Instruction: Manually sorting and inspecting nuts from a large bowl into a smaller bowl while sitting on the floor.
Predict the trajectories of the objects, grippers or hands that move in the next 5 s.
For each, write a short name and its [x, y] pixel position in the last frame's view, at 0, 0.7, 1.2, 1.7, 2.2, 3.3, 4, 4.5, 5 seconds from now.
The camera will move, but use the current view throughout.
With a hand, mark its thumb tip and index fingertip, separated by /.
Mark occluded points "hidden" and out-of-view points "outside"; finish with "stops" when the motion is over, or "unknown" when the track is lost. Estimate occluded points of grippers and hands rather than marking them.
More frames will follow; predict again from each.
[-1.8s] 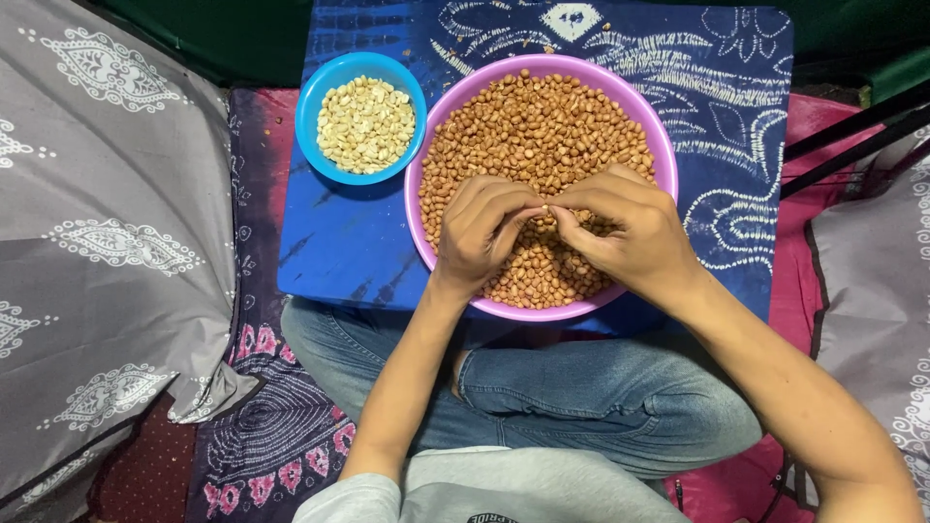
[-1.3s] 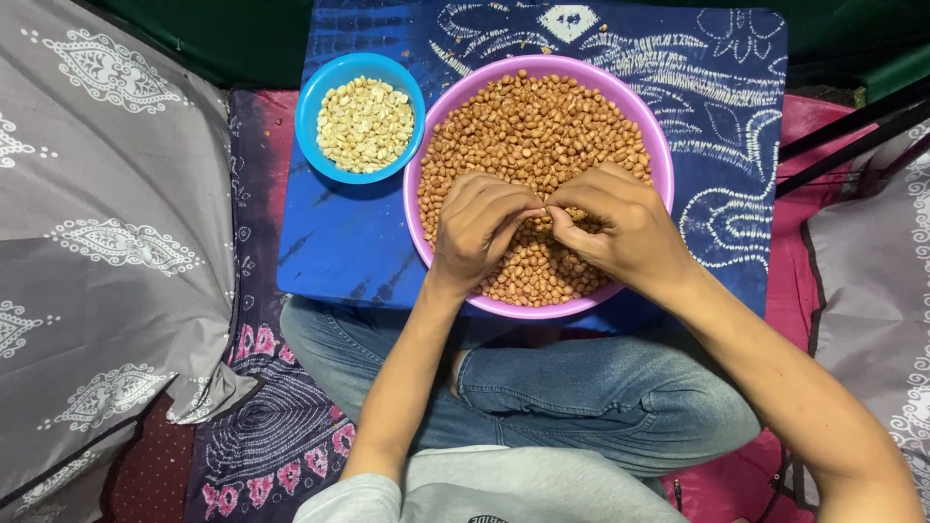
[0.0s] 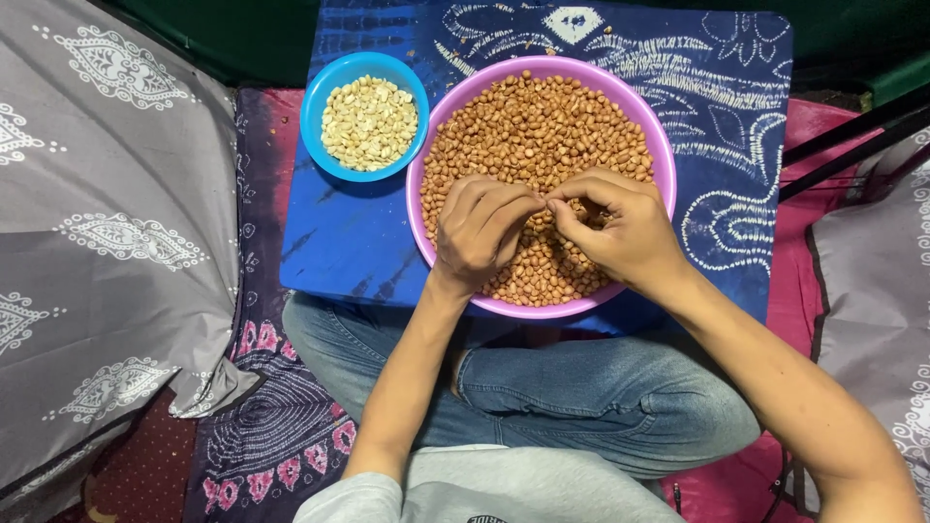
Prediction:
peanut: [548, 200] [546, 201] [540, 203] [511, 211] [512, 217] [391, 145] hidden hidden hidden
peanut: hidden hidden hidden hidden hidden hidden [518, 198] [562, 215] [563, 218]
left hand: [533, 204]/[540, 199] [534, 209]/[541, 201] [530, 220]/[529, 207] [507, 215]/[497, 203] [515, 227]/[507, 212] [378, 153]/[366, 134] [520, 208]/[514, 185] [555, 223]/[537, 176] [558, 215]/[514, 156]
right hand: [555, 204]/[550, 204] [548, 202]/[544, 205] [539, 207]/[546, 192] [544, 220]/[546, 208] [526, 227]/[517, 208] [405, 155]/[406, 132] [550, 146]/[513, 132] [572, 208]/[589, 146] [566, 221]/[589, 155]

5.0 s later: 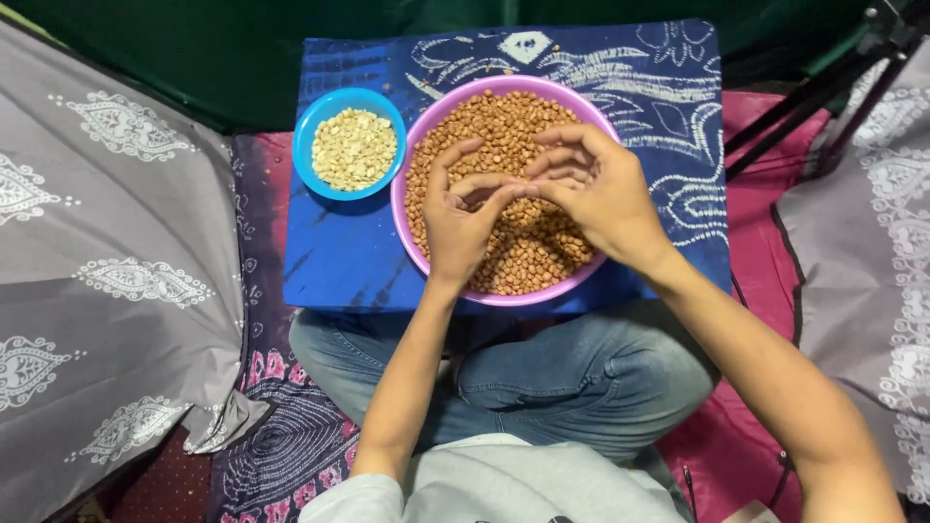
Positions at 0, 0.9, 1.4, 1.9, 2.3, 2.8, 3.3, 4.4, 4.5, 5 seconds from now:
left hand: [522, 188]/[477, 139] [522, 184]/[498, 154] [513, 182]/[509, 170] [513, 185]/[508, 173] [514, 184]/[515, 177] [510, 187]/[512, 184] [506, 187]/[509, 188] [505, 187]/[503, 174] [512, 190]/[508, 181] [509, 191]/[505, 190]
right hand: [526, 189]/[539, 129] [527, 170]/[532, 133] [523, 180]/[530, 131] [520, 174]/[531, 131] [526, 171]/[536, 129] [517, 174]/[519, 137] [522, 178]/[529, 146] [523, 182]/[520, 170] [523, 187]/[522, 173] [521, 194]/[512, 186]

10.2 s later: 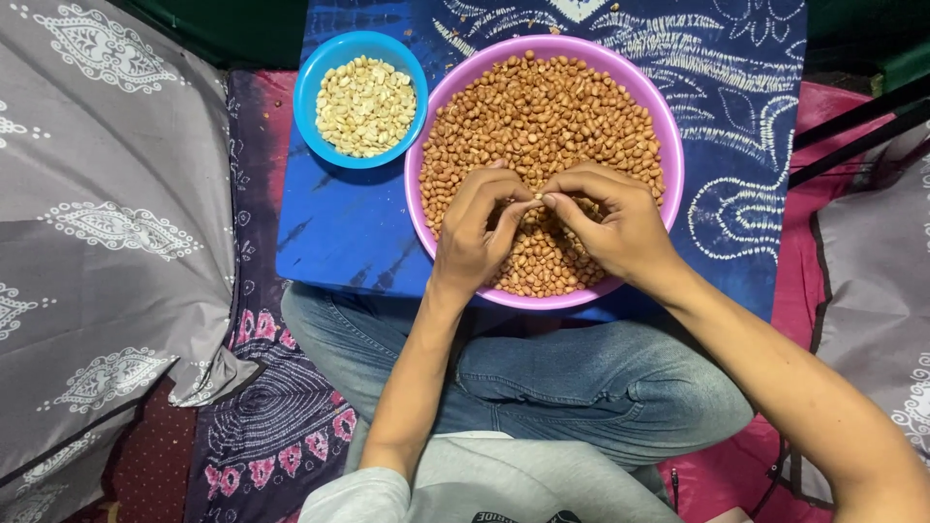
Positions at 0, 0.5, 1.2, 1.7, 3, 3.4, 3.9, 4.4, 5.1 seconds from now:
peanut: [539, 199] [541, 195] [544, 196] [541, 193] [542, 198] [555, 194] [547, 187] [549, 182] [555, 184]
left hand: [530, 198]/[530, 192] [534, 199]/[537, 195] [537, 203]/[535, 194] [535, 199]/[537, 194] [536, 199]/[538, 193] [552, 186]/[548, 165] [549, 179]/[539, 148] [543, 178]/[536, 160] [546, 190]/[542, 175]
right hand: [553, 200]/[543, 196] [552, 200]/[545, 194] [556, 193]/[549, 197] [551, 195]/[545, 197] [551, 201]/[544, 195] [559, 206]/[553, 190] [553, 191]/[565, 153] [557, 179]/[571, 171] [570, 186]/[563, 162]

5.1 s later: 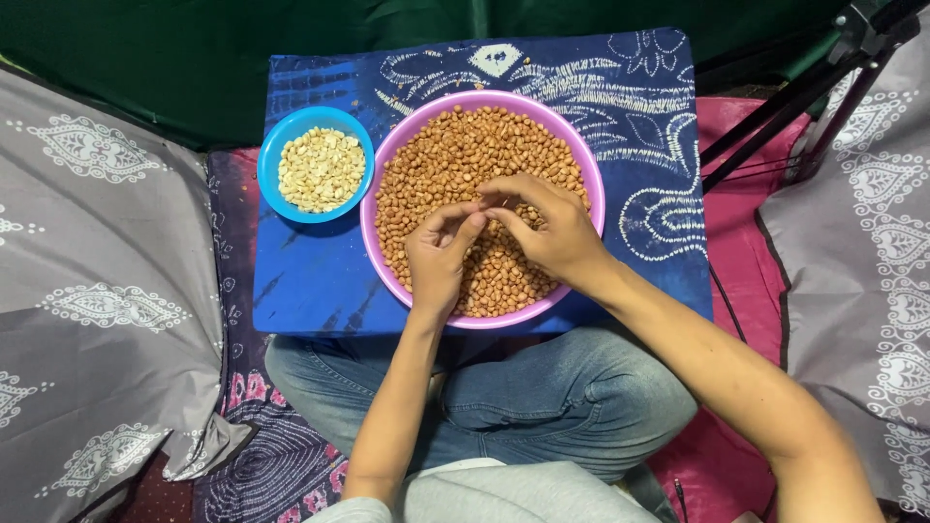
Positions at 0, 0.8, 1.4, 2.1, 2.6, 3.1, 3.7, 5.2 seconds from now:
right hand: [493, 210]/[480, 191] [487, 219]/[480, 192] [488, 220]/[478, 182] [494, 207]/[495, 162] [489, 216]/[487, 170] [493, 215]/[485, 176] [492, 204]/[498, 172] [497, 215]/[494, 181]

